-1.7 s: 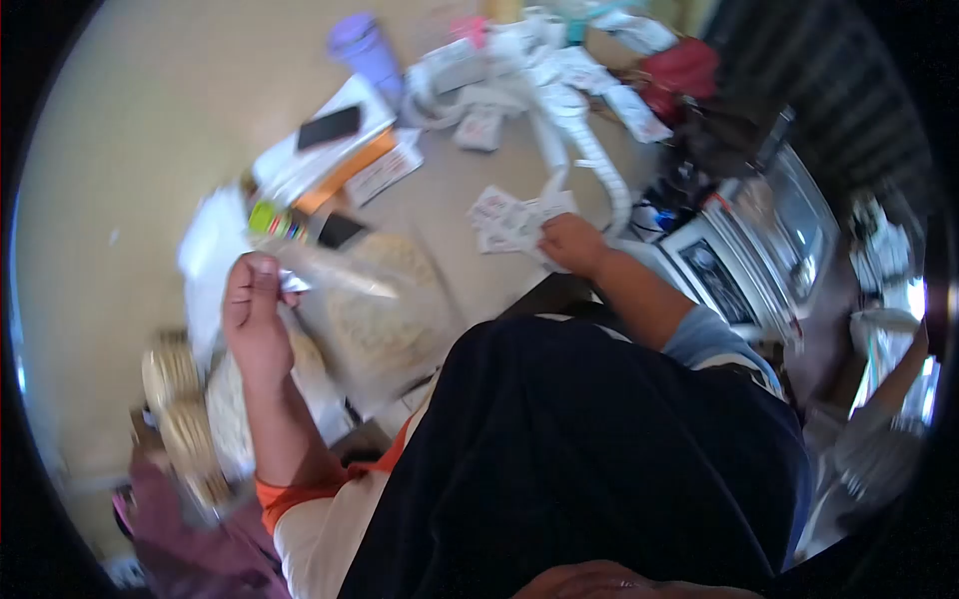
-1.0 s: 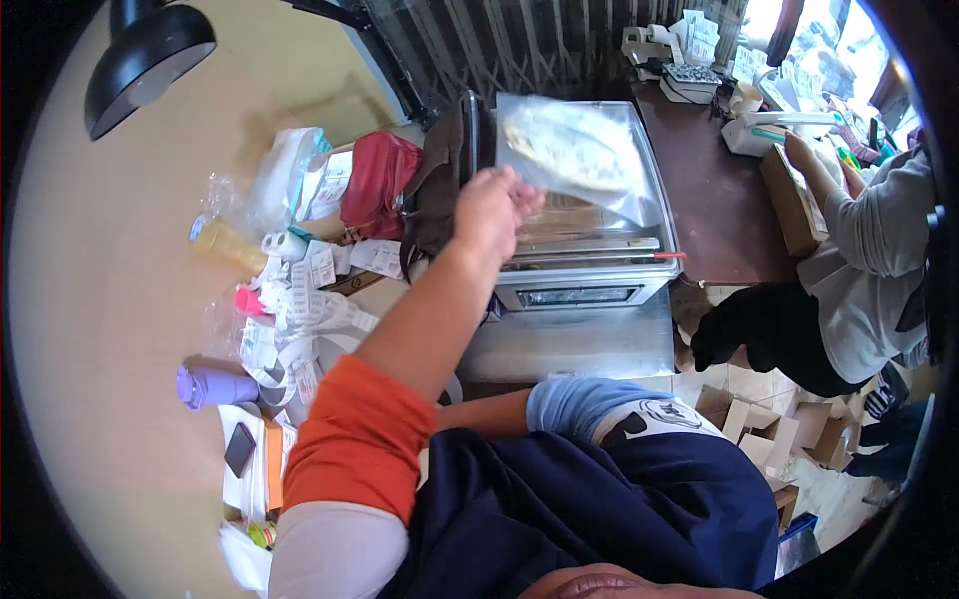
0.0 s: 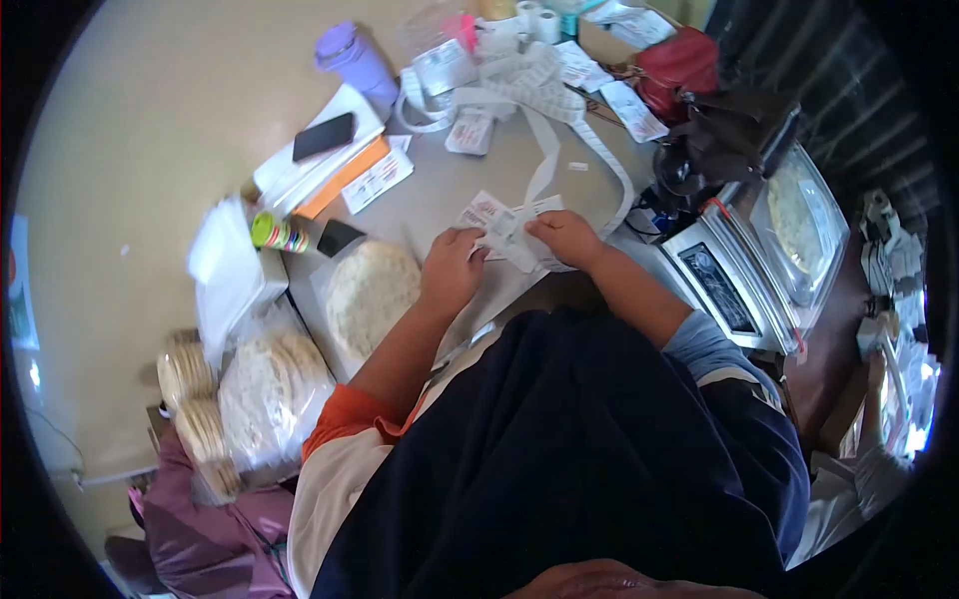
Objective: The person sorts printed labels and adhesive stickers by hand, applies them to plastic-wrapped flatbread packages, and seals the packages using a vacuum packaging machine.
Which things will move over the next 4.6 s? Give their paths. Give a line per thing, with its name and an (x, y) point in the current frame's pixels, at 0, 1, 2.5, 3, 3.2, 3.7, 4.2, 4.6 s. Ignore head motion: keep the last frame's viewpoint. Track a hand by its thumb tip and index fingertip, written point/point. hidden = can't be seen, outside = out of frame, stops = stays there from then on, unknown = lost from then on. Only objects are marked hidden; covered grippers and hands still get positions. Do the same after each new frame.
printed paper label: hidden (498, 244) (498, 244) (498, 244) (498, 244) (498, 244) (489, 245) (358, 254)
stack of printed labels: (509, 229) (513, 252) (492, 246) stops
long white sticker strip: (607, 168) (572, 211) (537, 213) (537, 207) (528, 209) (531, 200) stops
left hand: (482, 255)/(480, 233) (521, 258)/(516, 219) (479, 250)/(452, 230) (484, 239)/(480, 226) (473, 222)/(472, 219) (423, 260)/(409, 248) (461, 233)/(463, 213) (337, 269)/(338, 256)
right hand: (527, 229)/(533, 236) (565, 212)/(565, 231) (524, 253)/(536, 257) (525, 248)/(538, 251) (517, 260)/(528, 258) (515, 259)/(527, 259) (516, 270)/(514, 255) (513, 266)/(522, 258)

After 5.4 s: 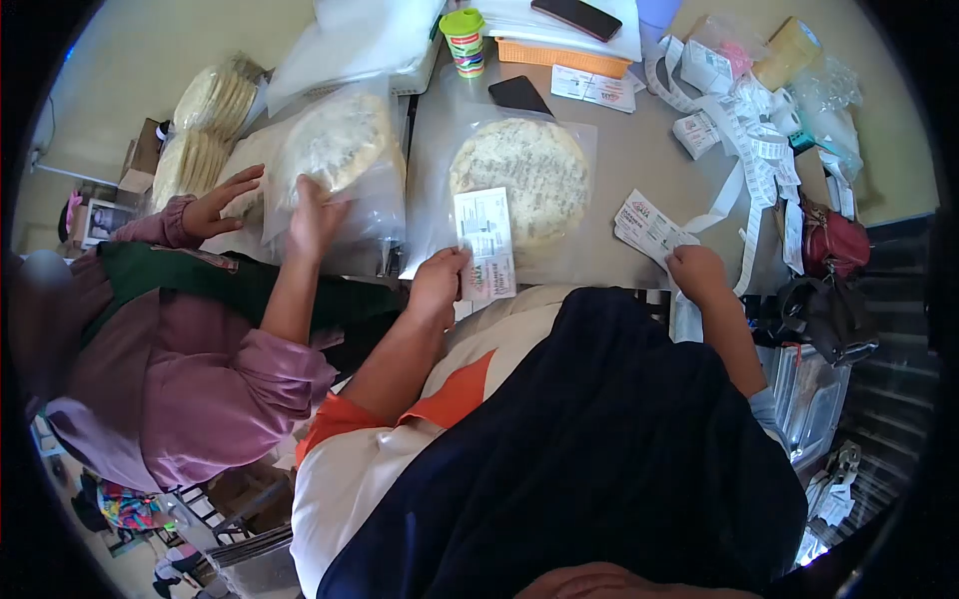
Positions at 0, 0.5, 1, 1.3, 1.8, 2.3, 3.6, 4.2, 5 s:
printed paper label: hidden hidden hidden (651, 231) (651, 231) (651, 231) (651, 231) (666, 168) (504, 226)
long white sticker strip: (707, 220) (709, 225) (704, 226) (704, 231) (721, 261) (712, 285) (705, 254) (712, 246) (706, 238)
left hand: (465, 251)/(476, 250) (483, 255)/(469, 272) (508, 290)/(481, 300) (558, 285)/(533, 292) (692, 294)/(692, 266) (709, 291)/(719, 281) (657, 226)/(660, 208) (647, 155)/(645, 144) (475, 236)/(483, 238)
right hand: (670, 258)/(676, 264) (669, 265)/(675, 268) (668, 265)/(675, 269) (693, 248)/(694, 259) (736, 250)/(718, 260) (718, 274)/(710, 289) (692, 271)/(694, 276) (675, 272)/(677, 279) (672, 264)/(679, 273)

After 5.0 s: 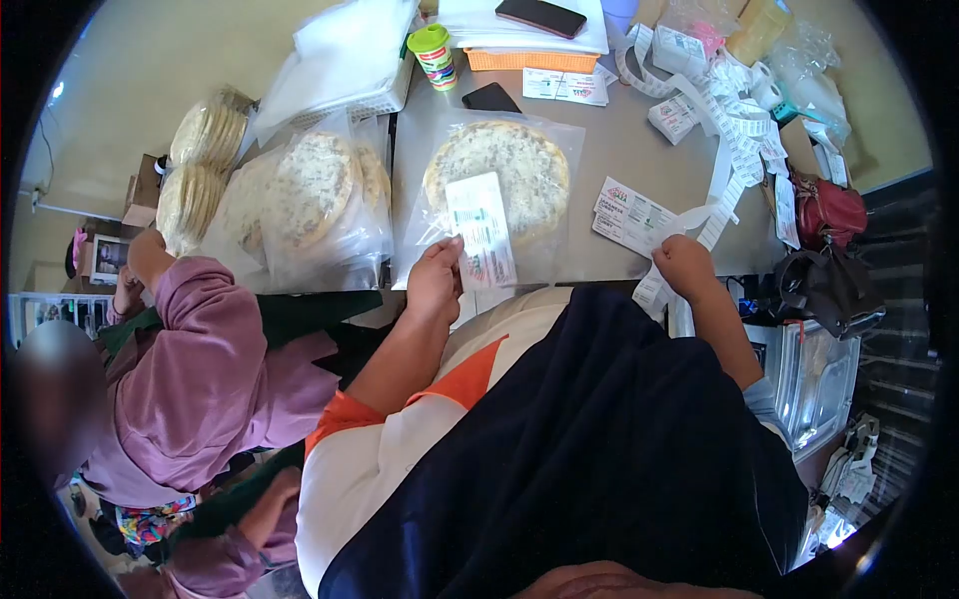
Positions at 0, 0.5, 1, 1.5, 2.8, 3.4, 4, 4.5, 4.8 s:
plastic-wrapped flatbread: (498, 180) (500, 183) (495, 183) (495, 183) (551, 158) (853, 483) (783, 496) stops
printed paper label: (481, 231) (490, 180) (490, 180) (490, 180) (490, 180) (490, 180) (490, 180) hidden hidden
long white sticker strip: (689, 222) (695, 225) (692, 224) (688, 221) (709, 251) (709, 314) (776, 264) (751, 294) (729, 249)
left hand: (457, 243)/(465, 244) (467, 241)/(462, 260) (537, 271)/(523, 216) (403, 206)/(389, 211) (484, 111)/(487, 133) unknown
right hand: (657, 252)/(666, 260) (659, 257)/(668, 265) (658, 257)/(668, 264) (658, 255)/(668, 261) (691, 268)/(694, 283) (684, 349)/(673, 339) (694, 379)/(683, 373) (747, 309)/(730, 309) (722, 260)/(706, 275)

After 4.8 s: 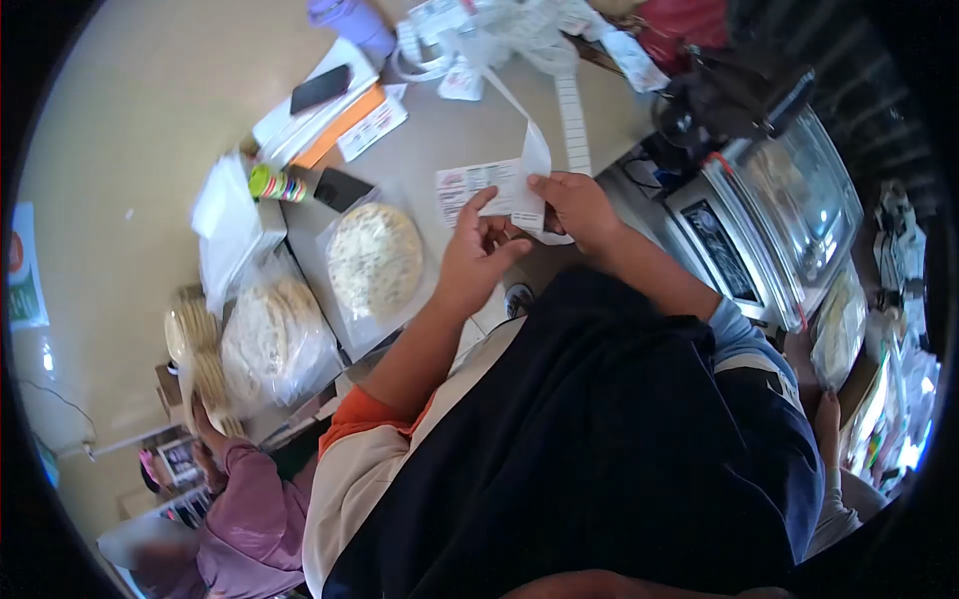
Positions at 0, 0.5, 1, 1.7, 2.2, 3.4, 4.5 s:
stack of printed labels: (479, 190) (479, 190) (479, 190) (479, 190) (479, 190) (479, 190) (452, 151)
long white sticker strip: (533, 165) (489, 184) (520, 150) (503, 171) (505, 167) (500, 177) (565, 92)
left hand: (518, 242)/(501, 198) (458, 249)/(448, 235) (468, 205)/(462, 199) (478, 202)/(467, 197) (475, 198)/(450, 174) (473, 218)/(461, 164) (420, 151)/(391, 136)
right hand: (530, 181)/(531, 203) (467, 198)/(479, 219) (512, 166)/(520, 182) (511, 188)/(524, 187) (513, 188)/(520, 187) (506, 203)/(508, 194) (480, 162)/(473, 151)

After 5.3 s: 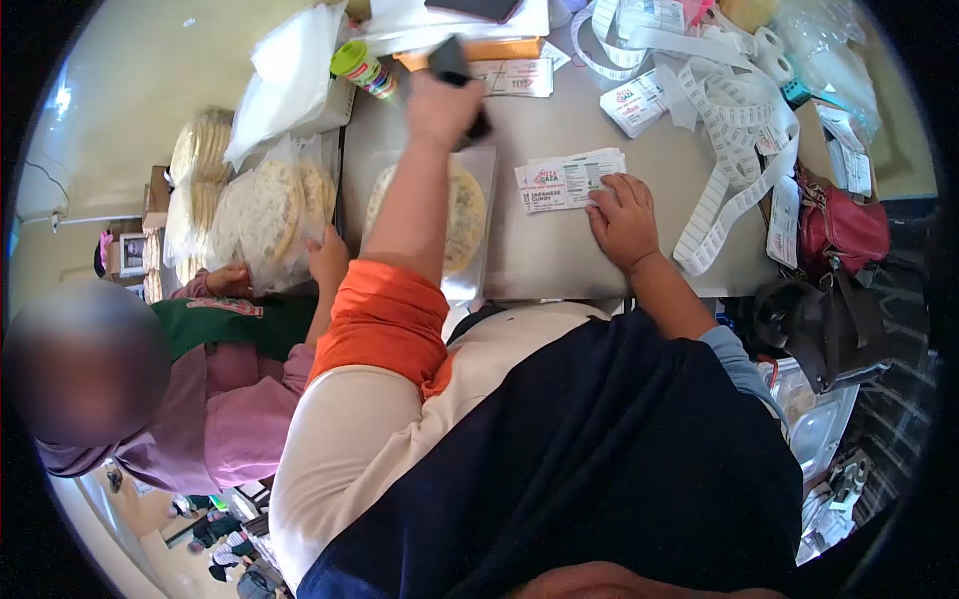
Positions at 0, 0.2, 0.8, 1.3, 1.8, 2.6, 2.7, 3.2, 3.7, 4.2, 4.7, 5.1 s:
plastic-wrapped flatbread: (447, 217) (447, 217) (447, 217) (419, 219) (466, 234) (489, 236) (490, 235) (509, 236) (529, 243) stops
stack of printed labels: (569, 180) (594, 168) (598, 178) stops
black smartphone: (458, 87) (564, 145) stops
left hand: (483, 86)/(435, 81) (586, 160)/(539, 137) (412, 293)/(411, 274) (417, 277)/(413, 268) (511, 295)/(499, 289) (459, 154)/(452, 168) (465, 147)/(462, 164) (462, 124)/(468, 134) (478, 132)/(469, 119) (580, 221)/(590, 207) (584, 224)/(597, 219) (588, 227)/(590, 221)
right hand: (594, 209)/(598, 196) (592, 208)/(596, 192) (496, 298)/(513, 307) (510, 224)/(509, 233) (523, 272)/(526, 277) (517, 244)/(515, 224) (525, 240)/(526, 215) (553, 267)/(563, 239) (589, 273)/(596, 261) (605, 252)/(605, 247) stops

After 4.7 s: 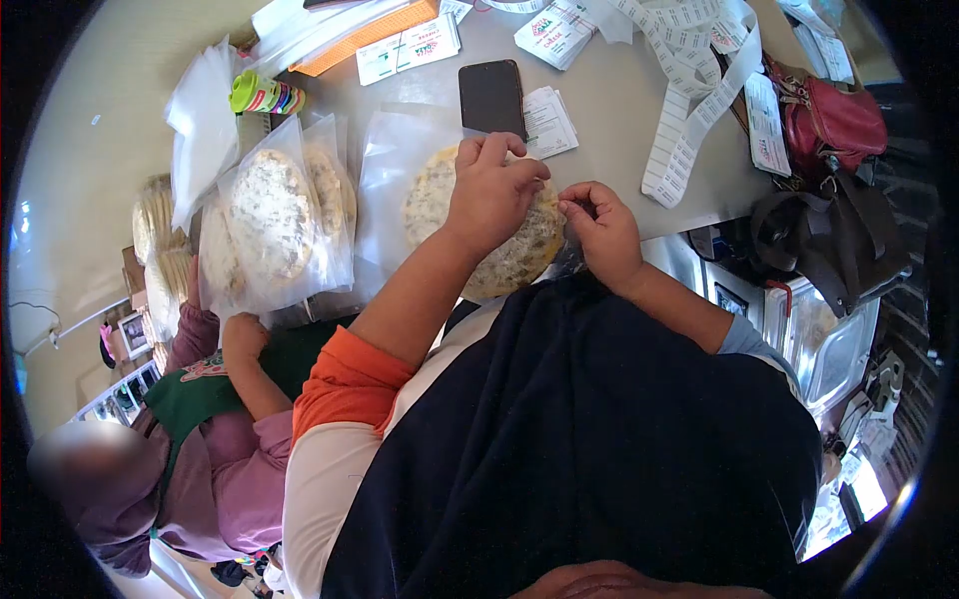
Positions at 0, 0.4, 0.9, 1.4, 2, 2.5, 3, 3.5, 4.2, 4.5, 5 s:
left hand: (530, 184)/(542, 174) (534, 186)/(535, 179) (390, 363)/(380, 368) (391, 340)/(388, 331) (545, 193)/(553, 209) (537, 197)/(547, 208) (540, 200)/(549, 214) (535, 196)/(545, 209) (489, 234)/(485, 225) (469, 177)/(467, 163) (512, 144)/(515, 141)
right hand: (562, 206)/(563, 200) (566, 204)/(567, 198) (577, 194)/(578, 185) (573, 199)/(576, 188) (570, 220)/(568, 209) (569, 210)/(569, 200) (558, 213)/(559, 204) (589, 174)/(592, 172) (640, 252)/(642, 253) (635, 256)/(643, 262) (550, 273)/(554, 278)

